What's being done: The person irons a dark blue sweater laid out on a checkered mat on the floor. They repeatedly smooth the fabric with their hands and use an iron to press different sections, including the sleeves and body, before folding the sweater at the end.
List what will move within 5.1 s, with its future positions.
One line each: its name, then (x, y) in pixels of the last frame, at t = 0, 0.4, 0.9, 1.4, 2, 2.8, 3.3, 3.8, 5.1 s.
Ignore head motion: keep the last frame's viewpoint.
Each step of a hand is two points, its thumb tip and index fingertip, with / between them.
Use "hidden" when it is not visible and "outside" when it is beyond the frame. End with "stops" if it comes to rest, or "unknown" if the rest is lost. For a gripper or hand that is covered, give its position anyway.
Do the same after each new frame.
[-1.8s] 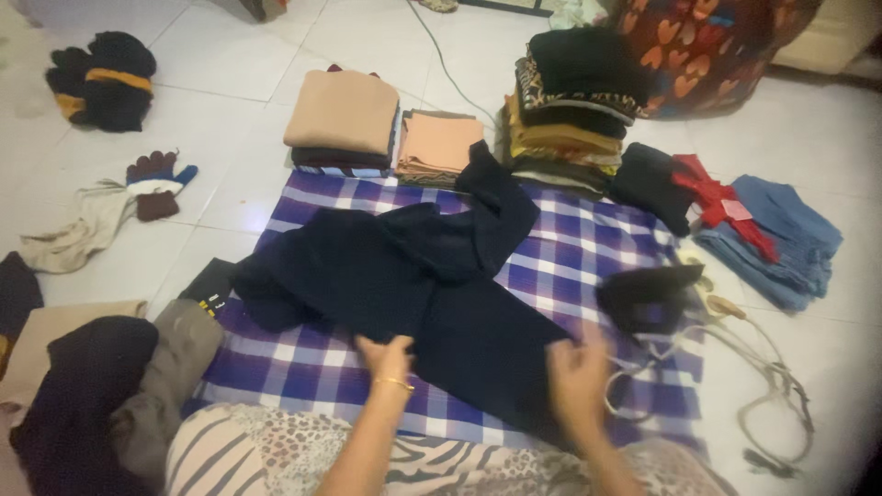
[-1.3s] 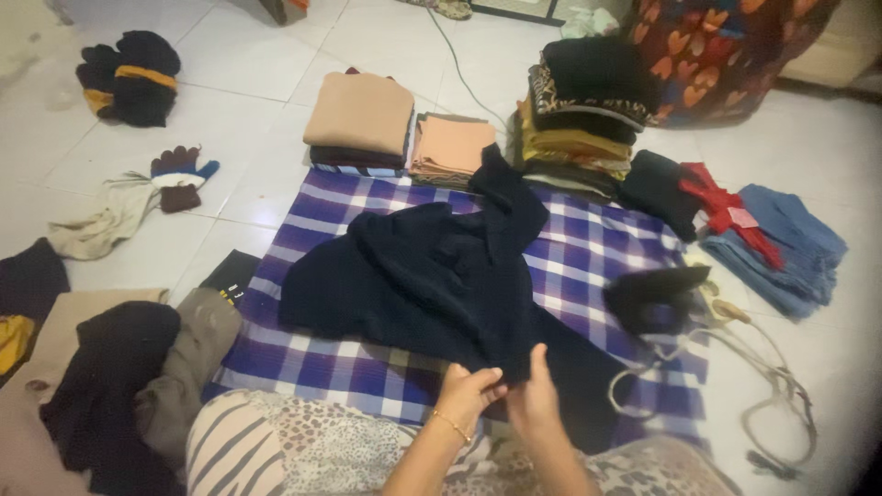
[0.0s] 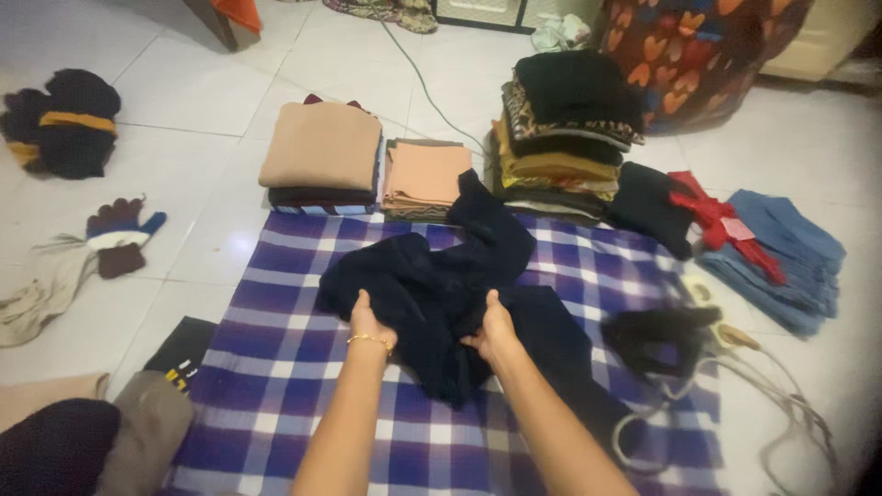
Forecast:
dark blue garment: (444, 310) (443, 264) (444, 219) (430, 328) (426, 341) stops
black corded iron: (656, 342) (656, 342) (656, 342) (656, 342) (656, 342) (524, 409) (512, 363) (532, 370) (583, 388)
left hand: (362, 289)/(385, 280) (352, 244)/(382, 232) (230, 238)/(258, 216) (278, 389)/(291, 368) (381, 414)/(311, 414) (472, 385)/(455, 351) (477, 394)/(469, 358) (477, 392)/(468, 357) (490, 398)/(471, 360)
right hand: (492, 291)/(470, 301) (492, 239)/(474, 245) (657, 180)/(616, 160) (614, 369)/(583, 360) (650, 371)/(687, 369) (522, 383)/(540, 385) (507, 327)/(525, 333) (529, 337)/(548, 342) (584, 353)/(604, 360)

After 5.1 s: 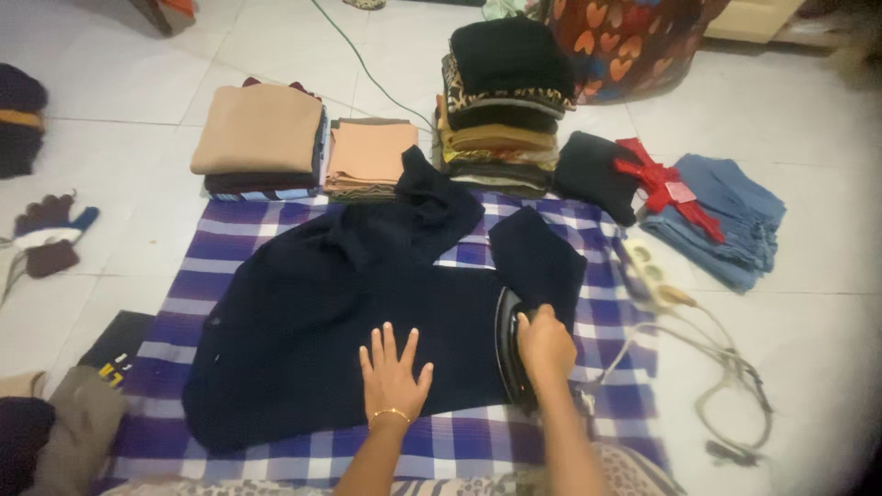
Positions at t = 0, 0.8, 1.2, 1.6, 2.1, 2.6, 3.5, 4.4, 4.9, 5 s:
dark blue garment: (372, 310) (372, 310) (372, 310) (372, 310) (372, 310) (372, 310) (372, 310) (372, 310) (372, 310) (361, 287)
black corded iron: (520, 349) (522, 334) (528, 384) (497, 329) (484, 354) (427, 345) (443, 325) (413, 367) (377, 340) (372, 344)
left hand: (429, 365)/(411, 330) (426, 356)/(408, 333) (475, 352)/(462, 313) (468, 353)/(447, 316) (382, 367)/(351, 335) (378, 371)/(346, 339) (379, 371)/(346, 341) (342, 406)/(304, 346) (268, 348)/(259, 332) (222, 343)/(213, 325)
right hand: (521, 315)/(541, 321) (524, 294)/(543, 298) (528, 350)/(547, 353) (489, 286)/(509, 288) (476, 324)/(492, 328) (415, 317)/(436, 315) (434, 294)/(459, 293) (391, 346)/(416, 332) (351, 312)/(377, 305) (348, 321)/(373, 313)

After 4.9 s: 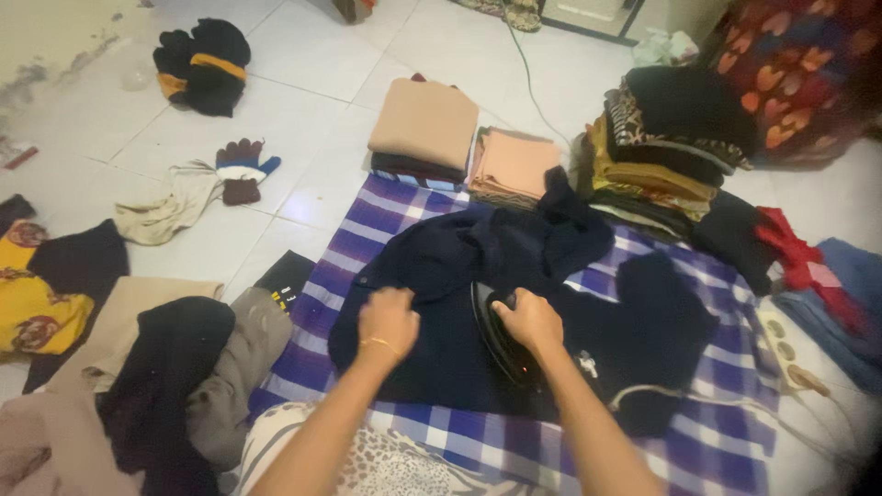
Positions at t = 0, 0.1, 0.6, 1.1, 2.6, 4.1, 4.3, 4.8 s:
dark blue garment: (496, 282) (497, 285) (508, 295) (510, 296) (498, 297) (495, 311) stops
black corded iron: (507, 338) (503, 339) (496, 346) (500, 348) (399, 304) (399, 342) (410, 352) (520, 408)
left hand: (413, 315)/(407, 299) (371, 299)/(365, 280) (393, 324)/(396, 321) (403, 320)/(388, 318) (343, 312)/(325, 310) (331, 334)/(310, 319) stops
right hand: (494, 305)/(514, 306) (492, 312)/(510, 312) (487, 329)/(504, 324) (484, 330)/(502, 325) (375, 297)/(391, 284) (377, 340)/(396, 327) (392, 347)/(411, 334) (513, 404)/(533, 392)

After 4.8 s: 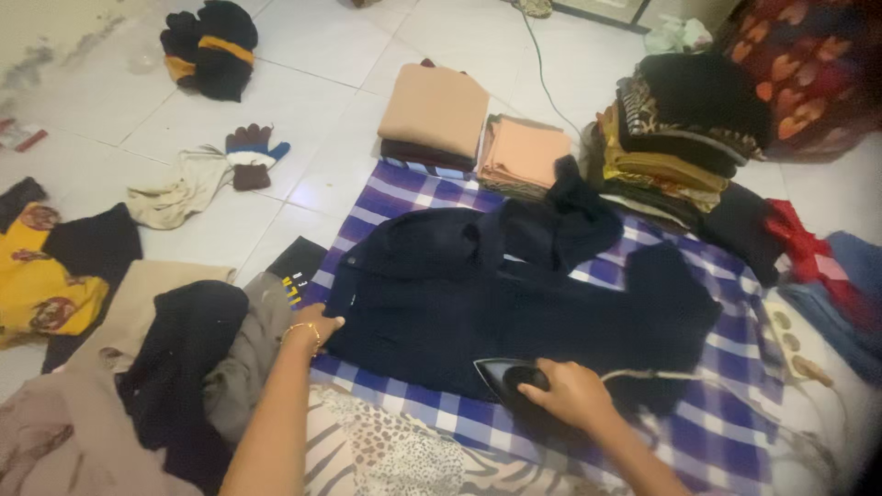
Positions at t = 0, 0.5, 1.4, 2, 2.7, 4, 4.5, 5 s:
dark blue garment: (503, 303) (504, 303) (500, 299) (497, 304) (497, 304) (497, 304) (499, 313) (456, 320)
black corded iron: (528, 394) (439, 378) (515, 358) (490, 354) (527, 340) (764, 395) (764, 405) (774, 398)
left hand: (341, 322)/(320, 307) (341, 335)/(324, 315) (324, 323)/(320, 314) (442, 324)/(428, 287) (456, 342)/(449, 304) (558, 411)/(580, 383) (579, 385)/(585, 380) (477, 452)/(479, 456)
right hand: (521, 390)/(541, 379) (430, 377)/(450, 359) (511, 334)/(535, 336) (478, 332)/(504, 333) (520, 310)/(546, 315) (790, 376)/(811, 393) (747, 420)/(757, 423) (755, 411)/(765, 415)

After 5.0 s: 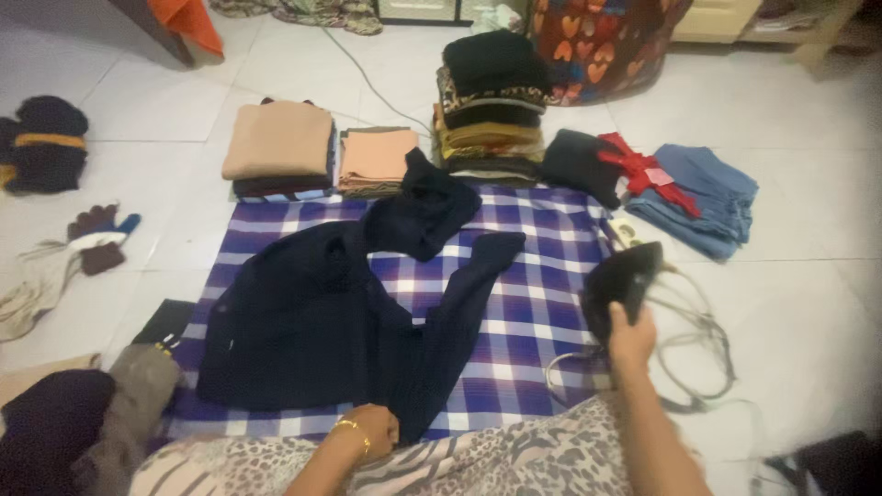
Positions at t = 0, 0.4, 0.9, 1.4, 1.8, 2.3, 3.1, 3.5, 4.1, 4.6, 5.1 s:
dark blue garment: (338, 324) (339, 322) (341, 322) (341, 322) (341, 322) (341, 322) (368, 327) (397, 338) (413, 337) (409, 347) (393, 313)
black corded iron: (620, 289) (618, 300) (618, 294) (596, 289) stops
left hand: (388, 438)/(393, 441) (437, 385)/(436, 371) (487, 405)/(489, 389) (516, 408)/(517, 392) (456, 393)/(455, 375) (366, 375)/(361, 357) (417, 427)/(446, 409) (409, 342)/(415, 339) (343, 309)/(320, 296) (330, 317)/(324, 312) (305, 255)/(314, 259)
right hand: (614, 307)/(626, 307) (613, 321)/(625, 321) (608, 314)/(614, 310) (595, 309)/(598, 304) (593, 311)/(603, 306) (602, 325)/(625, 323) (464, 298)/(465, 300) (435, 266)/(435, 259) (447, 278)/(436, 263) (501, 289)/(509, 279) (449, 198)/(447, 201)

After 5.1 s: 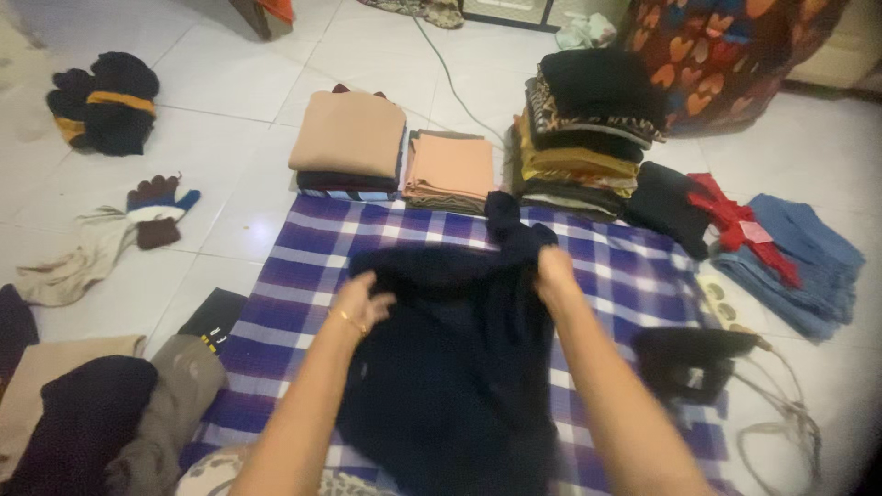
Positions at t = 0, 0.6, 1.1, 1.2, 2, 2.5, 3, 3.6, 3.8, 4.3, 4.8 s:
dark blue garment: (455, 351) (410, 229) (415, 280) (416, 283) (371, 303) (397, 260) (401, 321) (412, 330) (419, 326) (422, 316) (419, 313)
left hand: (373, 272)/(378, 275) (261, 238)/(270, 224) (430, 338)/(442, 339) (402, 332)/(412, 334) (242, 326)/(258, 309) (276, 308)/(290, 289) (259, 360)/(244, 359) (402, 300)/(413, 289) (389, 303)/(400, 293) (354, 296)/(356, 269) (465, 372)/(454, 333)
right hand: (534, 237)/(529, 239) (525, 290)/(531, 279) (458, 371)/(456, 361) (467, 369)/(461, 358) (463, 339)/(449, 342) (582, 245)/(601, 207) (598, 428)/(567, 383) (584, 372)/(580, 351) (589, 363)/(579, 334) (591, 333)/(595, 310) (524, 374)/(537, 340)

